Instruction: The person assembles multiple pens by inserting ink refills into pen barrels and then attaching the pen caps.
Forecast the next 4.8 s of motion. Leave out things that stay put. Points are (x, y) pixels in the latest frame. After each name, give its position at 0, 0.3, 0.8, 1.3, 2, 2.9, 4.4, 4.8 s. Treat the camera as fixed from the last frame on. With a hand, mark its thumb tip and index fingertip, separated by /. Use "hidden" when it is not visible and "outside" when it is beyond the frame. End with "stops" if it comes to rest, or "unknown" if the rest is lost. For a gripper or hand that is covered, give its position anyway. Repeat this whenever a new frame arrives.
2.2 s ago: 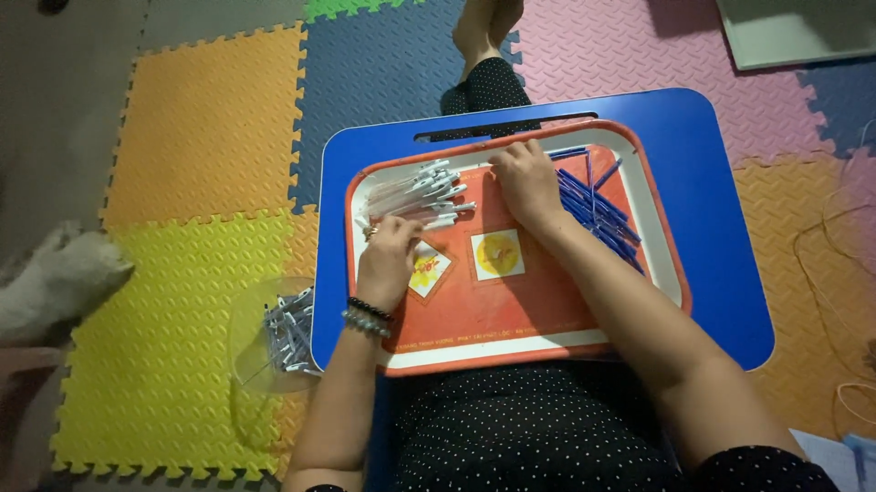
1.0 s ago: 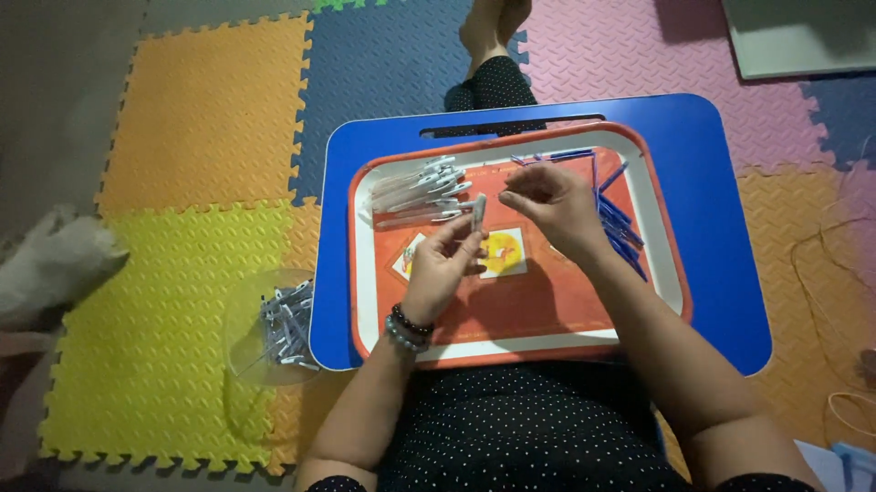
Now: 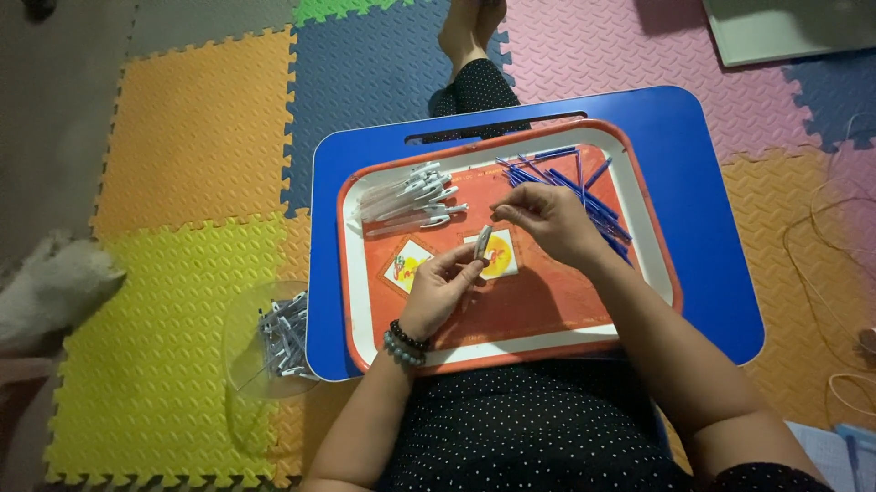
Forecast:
clear pen barrel with white clip: (480, 249) (483, 251) (470, 254) (484, 258) (482, 267) (477, 272) stops
thin blue ink refill: (580, 180) (580, 180) (581, 178) (521, 176) (485, 208) (479, 285) hidden hidden
blue pen cap: hidden hidden hidden hidden hidden (539, 195) (494, 227) (492, 231)
left hand: (482, 263)/(482, 246) (482, 265)/(482, 248) (471, 262)/(472, 239) (481, 270)/(483, 251) (482, 274)/(483, 253) (478, 273)/(461, 222) (488, 283)/(484, 250) (485, 281)/(487, 254)
right hand: (496, 212)/(497, 212) (497, 216)/(496, 216) (575, 165)/(585, 150) (524, 159)/(522, 129) (492, 192)/(491, 167) (530, 214)/(538, 208) (498, 209)/(497, 199) (495, 218)/(496, 215)

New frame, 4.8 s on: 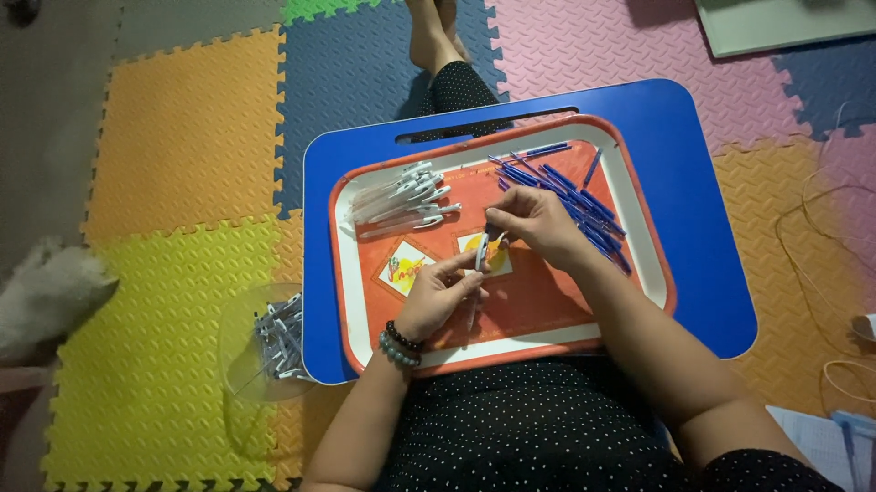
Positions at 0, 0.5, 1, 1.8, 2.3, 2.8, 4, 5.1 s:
clear pen barrel with white clip: (479, 271) (479, 263) (480, 260) (369, 233) hidden hidden hidden hidden
clear pen barrel with white clip: hidden hidden hidden hidden (406, 225) (420, 230) (468, 245) (471, 243)
left hand: (481, 277)/(483, 250) (474, 270)/(480, 255) (474, 270)/(480, 257) (378, 255)/(374, 237) (272, 285)/(258, 273) (421, 235)/(418, 221) (465, 255)/(471, 245) (468, 256)/(474, 248)
right hand: (490, 214)/(491, 210) (496, 209)/(496, 213) (495, 212)/(497, 218) (530, 171)/(528, 165) (502, 214)/(508, 208) (511, 208)/(508, 192) (511, 197)/(509, 190) (515, 183)/(528, 150)

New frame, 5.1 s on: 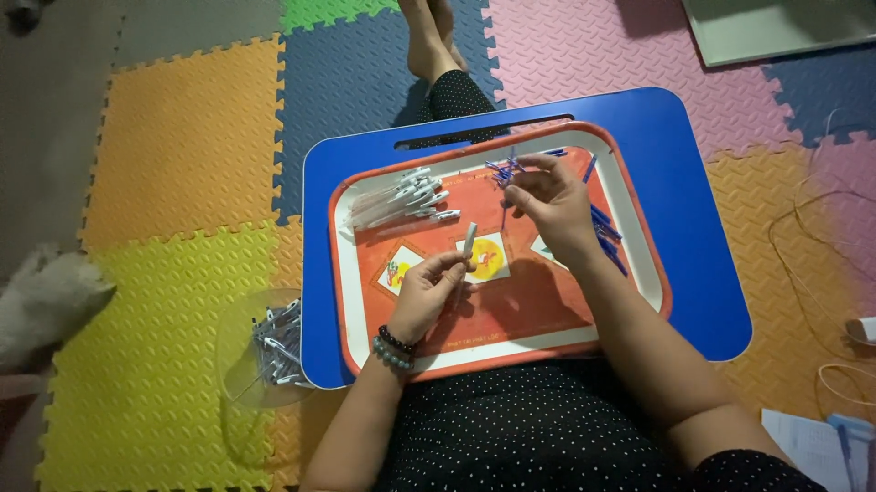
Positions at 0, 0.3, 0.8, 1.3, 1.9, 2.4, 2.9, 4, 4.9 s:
clear pen barrel with white clip: (467, 250) (472, 255) (471, 254) (455, 255) (473, 273) (475, 274) (467, 271) (463, 274) hidden
thin blue ink refill: (508, 190) (512, 184) (491, 205) (458, 266) hidden hidden hidden hidden hidden
blue pen cap: hidden hidden hidden (541, 204) (492, 216) (490, 223) (485, 220) (480, 236) hidden
left hand: (463, 263)/(469, 255) (471, 270)/(476, 262) (467, 268)/(474, 260) (454, 260)/(461, 249) (473, 279)/(478, 270) (473, 278)/(479, 267) (462, 270)/(469, 266) (460, 273)/(466, 266) (263, 299)/(250, 294)
right hand: (509, 191)/(521, 159) (515, 182)/(541, 138) (521, 183)/(515, 160) (532, 212)/(537, 206) (494, 211)/(498, 188) (494, 211)/(497, 201) (492, 216)/(487, 205) (486, 228)/(486, 231) (511, 192)/(506, 188)

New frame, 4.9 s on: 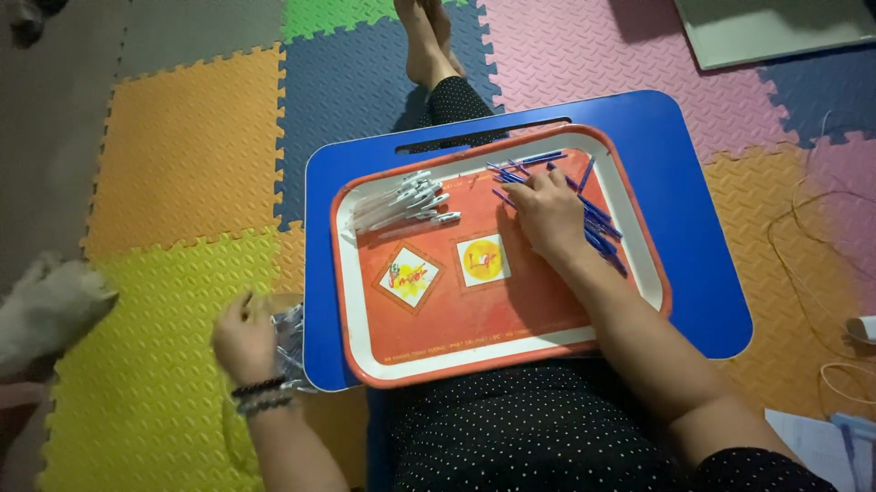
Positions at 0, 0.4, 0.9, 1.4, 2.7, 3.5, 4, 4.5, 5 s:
clear pen barrel with white clip: (418, 224) (419, 226) (477, 241) (475, 243) (478, 268) (461, 258) (461, 265) (474, 276) (474, 281)
thin blue ink refill: hidden hidden hidden hidden (507, 197) (465, 272) (467, 278) hidden hidden
blue pen cap: hidden hidden hidden hidden hidden hidden (548, 219) (492, 223) (490, 222)
left hand: (265, 302)/(253, 296) (418, 242)/(422, 228) (474, 263)/(474, 247) (474, 267)/(472, 254) (475, 274)/(481, 259) (460, 264)/(451, 230) (459, 265)/(438, 218) (476, 281)/(466, 235) (477, 283)/(475, 245)
right hand: (510, 193)/(505, 189) (499, 203)/(506, 197) (501, 199)/(506, 187) (487, 215)/(490, 209) (513, 187)/(531, 146) (529, 213)/(535, 208) (539, 234)/(545, 225) (492, 224)/(490, 193) (490, 218)/(492, 196)

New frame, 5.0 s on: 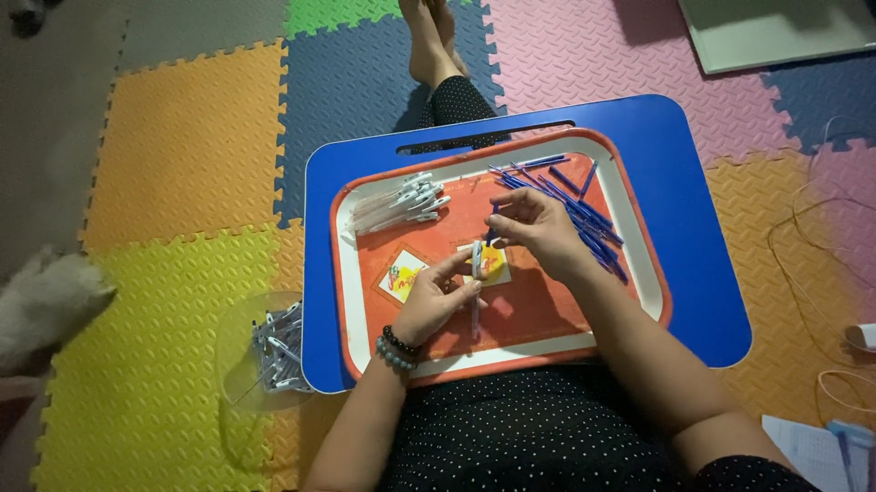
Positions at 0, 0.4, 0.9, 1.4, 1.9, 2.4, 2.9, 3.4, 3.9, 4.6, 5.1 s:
clear pen barrel with white clip: (476, 283) (478, 283) (476, 276) (469, 274) (469, 275) (411, 244) hidden hidden hidden hidden hidden
clear pen barrel with white clip: hidden hidden hidden hidden hidden hidden hidden hidden (396, 207) (423, 216) (482, 252)
clear pen barrel with white clip: hidden hidden hidden hidden hidden hidden hidden hidden (409, 222) (437, 234) (433, 251)
bunch of blue refills and caps: (582, 217) (582, 217) (582, 217) (582, 217) (582, 217) (582, 217) (582, 217) (582, 217) (536, 200) (546, 194) (546, 194)
left hand: (479, 285)/(477, 247) (478, 287)/(478, 253) (477, 280)/(478, 252) (469, 271)/(474, 254) (470, 272)/(474, 258) (411, 256)/(410, 233) (278, 294)/(265, 278) (390, 229)/(384, 205) (393, 225)/(387, 208) (443, 243)/(437, 219) (487, 283)/(480, 248)
right hand: (493, 220)/(495, 198) (497, 213)/(503, 199) (495, 216)/(500, 213) (492, 221)/(496, 227) (490, 226)/(491, 231) (487, 227)/(488, 224) (449, 291)/(456, 281) (624, 293)/(623, 256) (538, 233)/(535, 205) (495, 228)/(500, 212) (485, 212)/(489, 203)

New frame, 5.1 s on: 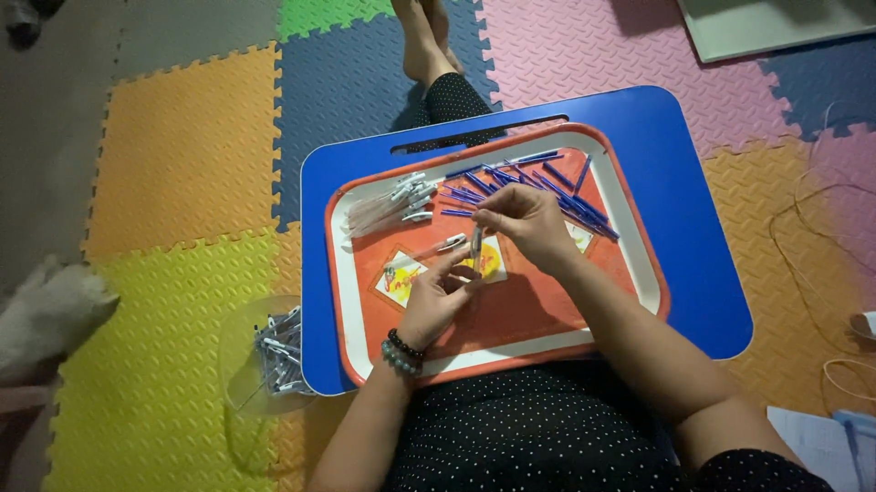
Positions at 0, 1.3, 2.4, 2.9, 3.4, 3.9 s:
clear pen barrel with white clip: (475, 254) (442, 249) (469, 263) (458, 260) stops
thin blue ink refill: hidden (469, 219) (494, 193) (458, 267) hidden hidden
blue pen cap: hidden hidden hidden hidden (560, 212) (485, 213)
left hand: (480, 285)/(473, 250) (443, 259)/(442, 242) (468, 276)/(470, 262) (462, 269)/(459, 250) stops
right hand: (475, 215)/(479, 205) (465, 226)/(475, 223) (497, 189)/(514, 145) (553, 188)/(550, 177) (551, 203)/(561, 195) (485, 228)/(482, 178)

